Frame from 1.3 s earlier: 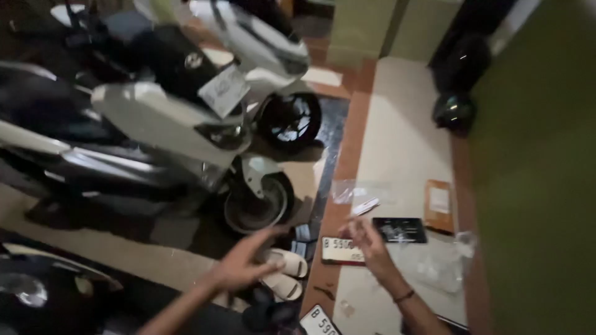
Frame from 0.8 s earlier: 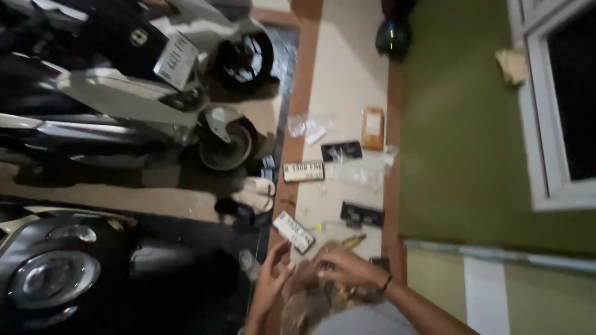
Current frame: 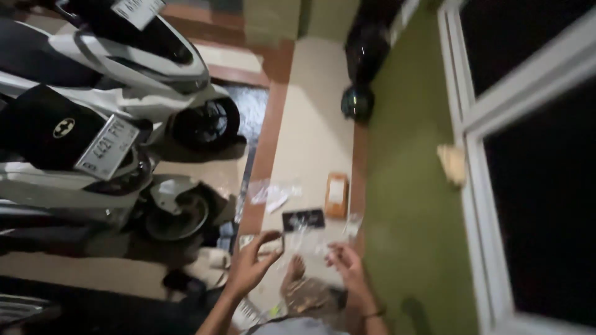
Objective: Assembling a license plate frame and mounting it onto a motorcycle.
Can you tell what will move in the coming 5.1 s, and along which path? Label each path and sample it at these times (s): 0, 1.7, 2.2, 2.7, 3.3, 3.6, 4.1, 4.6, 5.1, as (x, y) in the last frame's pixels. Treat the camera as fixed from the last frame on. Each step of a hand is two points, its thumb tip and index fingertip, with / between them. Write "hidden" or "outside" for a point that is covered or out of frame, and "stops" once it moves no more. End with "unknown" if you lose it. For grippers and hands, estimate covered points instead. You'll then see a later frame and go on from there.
left hand: (280, 253)/(278, 235) outside outside outside outside outside outside outside outside

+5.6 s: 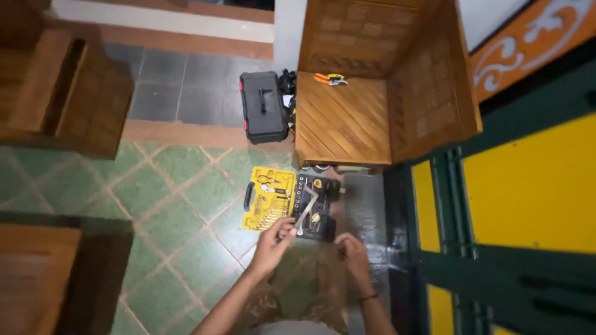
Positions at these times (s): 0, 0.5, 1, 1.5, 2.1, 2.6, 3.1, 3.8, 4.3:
left hand: (294, 232)/(293, 221) (283, 237)/(279, 230) (279, 225)/(277, 224) (280, 217)/(277, 216) (262, 209)/(264, 211) (251, 216)/(253, 222) (253, 222)/(255, 227) (254, 220)/(257, 224) (256, 219)/(258, 221)
right hand: (342, 240)/(336, 243) (304, 232)/(302, 231) (285, 220)/(283, 217) (287, 223)/(285, 220) (287, 226)/(286, 225) (291, 236)/(292, 230) (285, 238)/(284, 233) (286, 216)/(286, 216) (283, 214)/(284, 213)

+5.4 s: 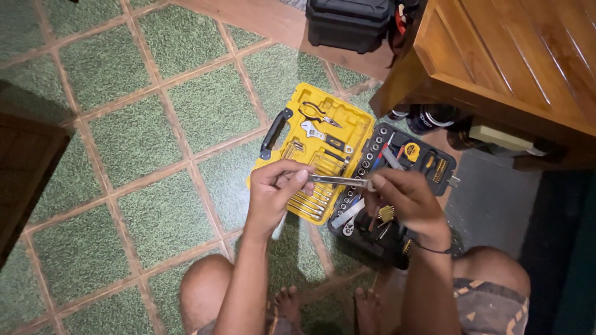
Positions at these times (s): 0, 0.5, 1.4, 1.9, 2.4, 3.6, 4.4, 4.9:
silver combination wrench: (337, 181) (312, 172) (239, 175) (245, 175) (273, 175) (264, 189) (267, 185) (262, 181)
silver combination wrench: (313, 176) (313, 176) (313, 176) (314, 163) (304, 171) (280, 195) (279, 191) (277, 188)
smaller silver combination wrench: (309, 183) (309, 183) (309, 183) (309, 183) (309, 183) (309, 183) (319, 162) (322, 172)
left hand: (305, 173)/(311, 169) (299, 163)/(306, 152) (229, 160)/(253, 162) (231, 158)/(254, 160) (258, 157)/(281, 160) (240, 166)/(264, 173) (240, 164)/(262, 170) (236, 162)/(259, 168)
right hand: (375, 181)/(367, 194) (342, 192)/(339, 177) (328, 191)/(329, 191) (335, 179)/(331, 187) (329, 184)/(322, 188) (333, 181)/(333, 181) stops

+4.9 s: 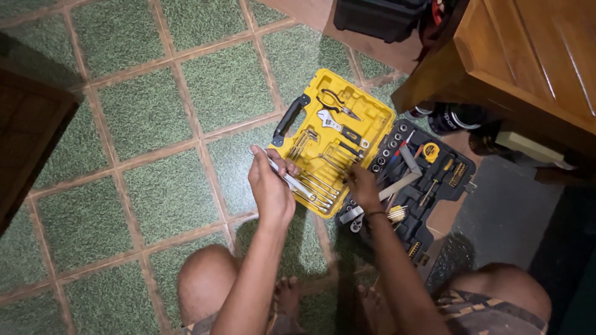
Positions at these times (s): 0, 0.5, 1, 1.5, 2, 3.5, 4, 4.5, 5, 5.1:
silver combination wrench: (283, 174) (281, 173) (280, 171) (284, 171) (285, 167) (360, 272) outside hidden hidden hidden
silver combination wrench: (293, 181) (292, 181) (291, 178) (294, 179) (295, 175) (362, 281) outside hidden hidden hidden
left hand: (252, 149)/(275, 157) (249, 149)/(273, 156) (251, 146)/(274, 154) (253, 145)/(276, 152) (254, 141)/(277, 150) (338, 191)/(353, 228) (404, 322)/outside unknown
right hand: (345, 175)/(348, 173) (345, 180)/(333, 169) (345, 179)/(330, 169) (337, 185)/(331, 169) (320, 183)/(328, 162) (405, 218)/(401, 228) unknown

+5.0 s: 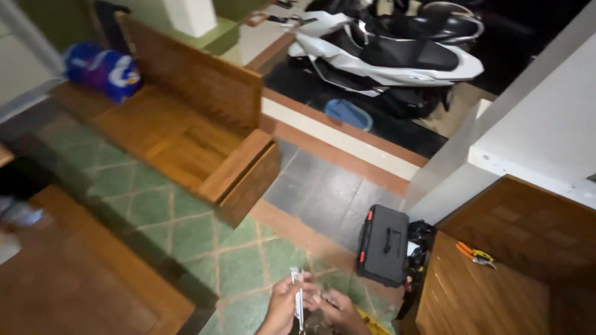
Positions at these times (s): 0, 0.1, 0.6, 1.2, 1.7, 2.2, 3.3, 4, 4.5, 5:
silver combination wrench: (298, 300) (301, 259) (307, 111) (314, 14) outside outside outside outside outside outside
silver combination wrench: (300, 303) (303, 262) (309, 113) (318, 12) outside outside outside outside outside outside
left hand: (302, 278)/(310, 275) (303, 243)/(310, 240) (306, 102)/(313, 105) (312, 5)/(319, 11) outside outside outside outside outside outside
right hand: (319, 299)/(316, 300) (316, 264)/(313, 264) (311, 124)/(312, 119) (321, 19)/(327, 19) outside outside outside outside outside outside

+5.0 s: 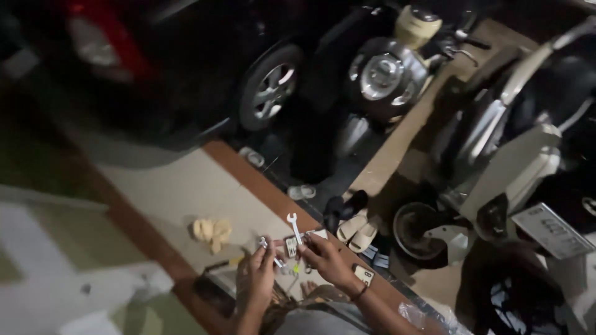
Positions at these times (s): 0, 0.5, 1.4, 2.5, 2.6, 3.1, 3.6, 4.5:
silver combination wrench: (273, 256) (267, 170) hidden hidden hidden hidden hidden hidden
silver combination wrench: (297, 233) (276, 136) (336, 95) (373, 94) (380, 99) (367, 142) (361, 185) (318, 267)
left hand: (273, 240)/(282, 239) (278, 173)/(280, 173) (331, 102)/(324, 106) (351, 96)/(341, 100) (361, 99)/(352, 103) (361, 145)/(359, 149) (355, 182)/(356, 186) (322, 258)/(322, 257)
right hand: (298, 248)/(297, 250) (289, 129)/(285, 130) (360, 139)/(357, 137) (367, 87)/(370, 87) (376, 93)/(377, 94) (366, 136)/(368, 134) (359, 183)/(358, 183) (322, 270)/(321, 269)

